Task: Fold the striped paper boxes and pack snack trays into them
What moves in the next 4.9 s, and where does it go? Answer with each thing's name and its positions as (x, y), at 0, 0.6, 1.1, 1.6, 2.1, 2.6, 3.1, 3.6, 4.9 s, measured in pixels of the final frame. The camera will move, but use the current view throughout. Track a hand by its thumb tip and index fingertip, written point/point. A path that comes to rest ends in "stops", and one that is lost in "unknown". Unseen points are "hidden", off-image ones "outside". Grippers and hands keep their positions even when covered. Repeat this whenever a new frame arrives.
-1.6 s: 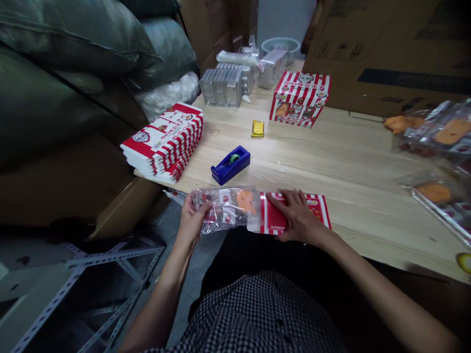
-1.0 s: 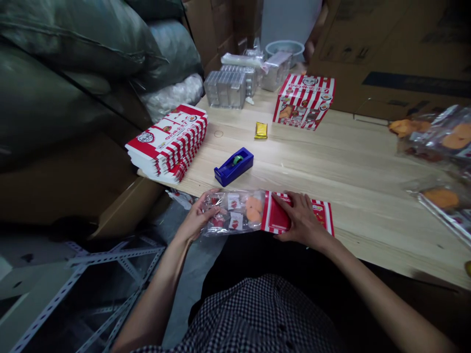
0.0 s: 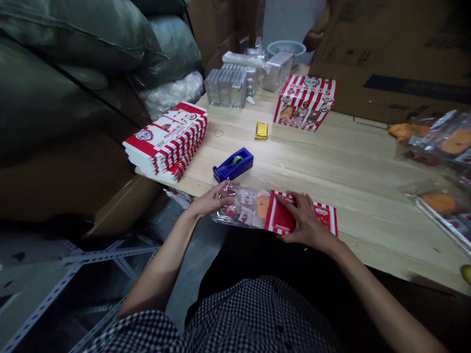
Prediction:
clear plastic-wrapped snack tray: (242, 207) (249, 206) (242, 205) (242, 204) (247, 203) (255, 208) (265, 193) (295, 234) (286, 252)
red and white striped paper box: (302, 218) (304, 219) (305, 220) (305, 220) (304, 218) (304, 221) (290, 221) (287, 279) (284, 278)
left hand: (236, 202)/(240, 187) (241, 200)/(247, 183) (231, 197)/(241, 181) (236, 196)/(246, 181) (236, 192)/(236, 174) (253, 198)/(249, 181) (262, 209)/(251, 181) (272, 242)/(272, 220) (268, 243)/(264, 227)
right hand: (281, 234)/(277, 198) (281, 234)/(276, 197) (285, 237)/(278, 196) (286, 237)/(278, 196) (286, 235)/(277, 197) (281, 235)/(276, 196) (263, 231)/(296, 189) (319, 253)/(330, 233) (305, 256)/(300, 248)

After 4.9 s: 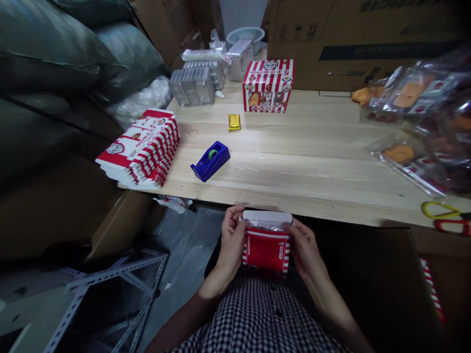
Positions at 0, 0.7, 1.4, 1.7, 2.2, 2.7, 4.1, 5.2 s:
left hand: (248, 221)/(244, 209) (251, 219)/(251, 215) (250, 221)/(247, 212) (250, 222)/(248, 214) (253, 225)/(263, 217) (252, 222)/(263, 215) (263, 215)/(271, 210) (254, 234)/(267, 221)
right hand: (282, 225)/(278, 220) (288, 223)/(284, 214) (294, 216)/(287, 216) (285, 225)/(285, 217) (286, 222)/(280, 218) (286, 222)/(279, 216) (278, 216)/(273, 211) (284, 240)/(274, 224)

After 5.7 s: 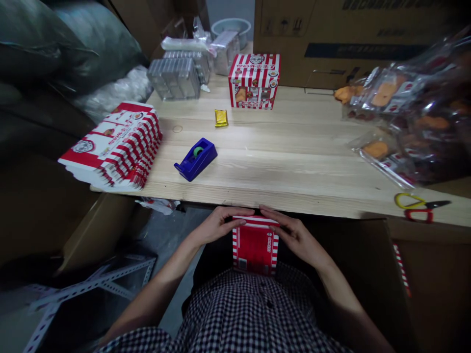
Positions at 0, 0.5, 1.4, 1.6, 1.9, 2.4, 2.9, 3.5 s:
red and white striped paper box: (255, 245) (256, 244) (256, 247) (256, 246) (255, 246) (255, 250) (257, 246) (248, 220)
left hand: (247, 224)/(256, 212) (254, 228)/(264, 216) (243, 223)/(248, 219) (240, 225)/(243, 215) (239, 221)/(244, 219) (186, 161)/(182, 167) (177, 168)/(179, 172) (215, 215)/(218, 214)
right hand: (271, 227)/(261, 210) (269, 229)/(260, 212) (271, 229)/(264, 222) (269, 225)/(260, 220) (269, 224)/(261, 220) (268, 229)/(260, 226) (273, 230)/(265, 225) (259, 235)/(248, 227)

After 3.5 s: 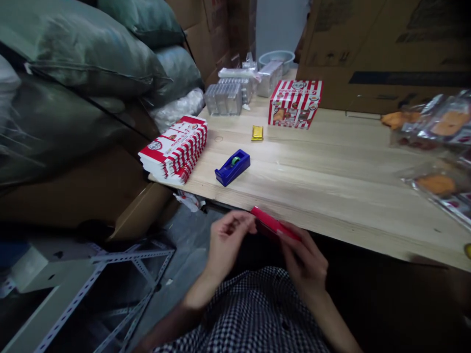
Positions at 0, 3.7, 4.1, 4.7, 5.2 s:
left hand: (247, 216)/(249, 216) (182, 150)/(177, 153) (184, 149)/(175, 141) (175, 142)/(165, 146) (174, 138)/(164, 144)

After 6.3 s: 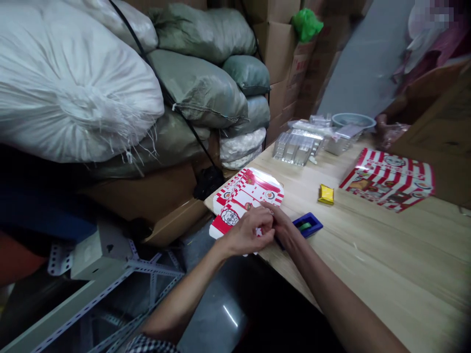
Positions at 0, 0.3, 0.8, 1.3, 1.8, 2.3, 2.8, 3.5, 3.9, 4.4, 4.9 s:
bunch of flat striped boxes: (248, 203) (282, 196) (397, 196) (273, 196) (243, 188) stops
red and white striped paper box: hidden hidden hidden hidden (240, 183) (239, 183) (300, 250) outside outside outside outside
left hand: (272, 232)/(265, 238) (272, 253)/(269, 256) (283, 174)/(283, 172) (259, 198)/(257, 179) (236, 190)/(231, 187) (225, 191)/(223, 189) (275, 251)/(271, 233) outside/(377, 331) outside outside outside
right hand: (258, 203)/(260, 204) (297, 192)/(297, 186) (405, 205)/(417, 194) (283, 191)/(285, 187) (256, 197)/(260, 190) (308, 240)/(300, 227) (381, 300)/(354, 258) outside outside outside outside

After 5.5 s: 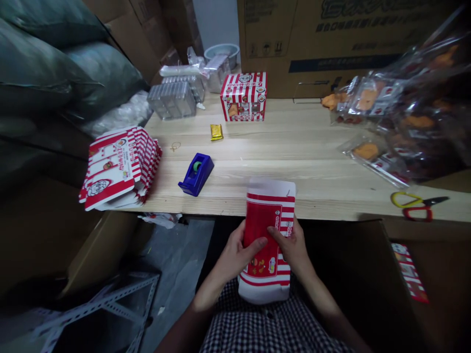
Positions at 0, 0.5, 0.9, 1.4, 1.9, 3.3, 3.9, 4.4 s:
red and white striped paper box: (267, 241) (270, 233) (257, 232) (264, 234) (269, 246) (261, 238) (258, 234) (257, 239)
left hand: (267, 238)/(264, 221) (268, 241)/(256, 217) (254, 228)/(247, 217) (261, 237)/(256, 219) (271, 240)/(270, 226) (248, 242)/(250, 214) (242, 226)/(244, 214) (237, 224)/(233, 208)
right hand: (269, 226)/(277, 214) (270, 228)/(278, 217) (270, 228)/(269, 209) (273, 229)/(275, 211) (290, 237)/(273, 224) (273, 232)/(273, 212) (268, 232)/(275, 210) (274, 241)/(274, 225)

